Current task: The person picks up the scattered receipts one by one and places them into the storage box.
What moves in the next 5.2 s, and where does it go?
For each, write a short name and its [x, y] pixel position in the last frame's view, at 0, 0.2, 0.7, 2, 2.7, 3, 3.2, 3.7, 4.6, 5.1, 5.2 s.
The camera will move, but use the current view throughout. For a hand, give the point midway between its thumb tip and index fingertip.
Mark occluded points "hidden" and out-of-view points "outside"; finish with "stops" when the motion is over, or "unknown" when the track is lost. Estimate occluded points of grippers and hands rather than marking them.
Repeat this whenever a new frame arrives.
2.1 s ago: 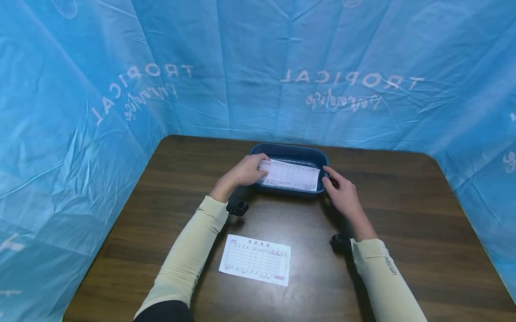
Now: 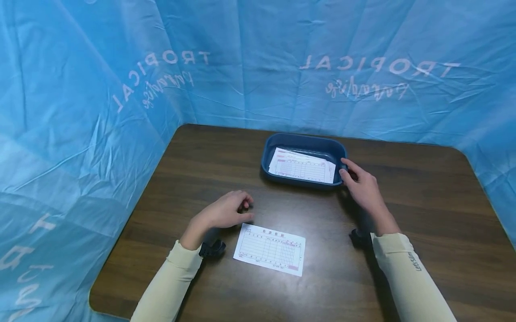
white printed paper receipt: [270, 249] [270, 249] [269, 249] [271, 245] [270, 229] [270, 226] [271, 221] [273, 214] [285, 201] [291, 195] [292, 194]
left hand: [254, 210] [255, 218] [250, 234] [254, 234] [250, 223] [250, 220] [251, 217] [253, 210] [264, 197] [271, 191] [272, 189]

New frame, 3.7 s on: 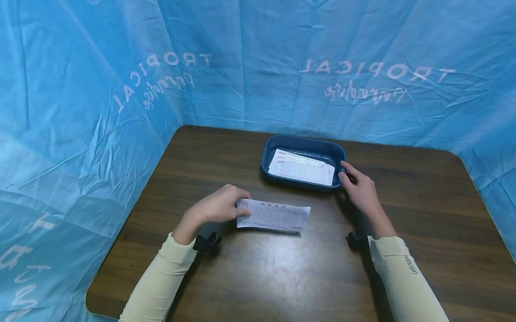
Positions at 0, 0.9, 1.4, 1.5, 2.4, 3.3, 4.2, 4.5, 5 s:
white printed paper receipt: [273, 216] [285, 202] [291, 196] [292, 195] [294, 185] [299, 174] [301, 167] [302, 165] [304, 159]
left hand: [253, 211] [264, 198] [271, 192] [272, 191] [275, 180] [279, 170] [280, 163] [281, 160] [283, 155]

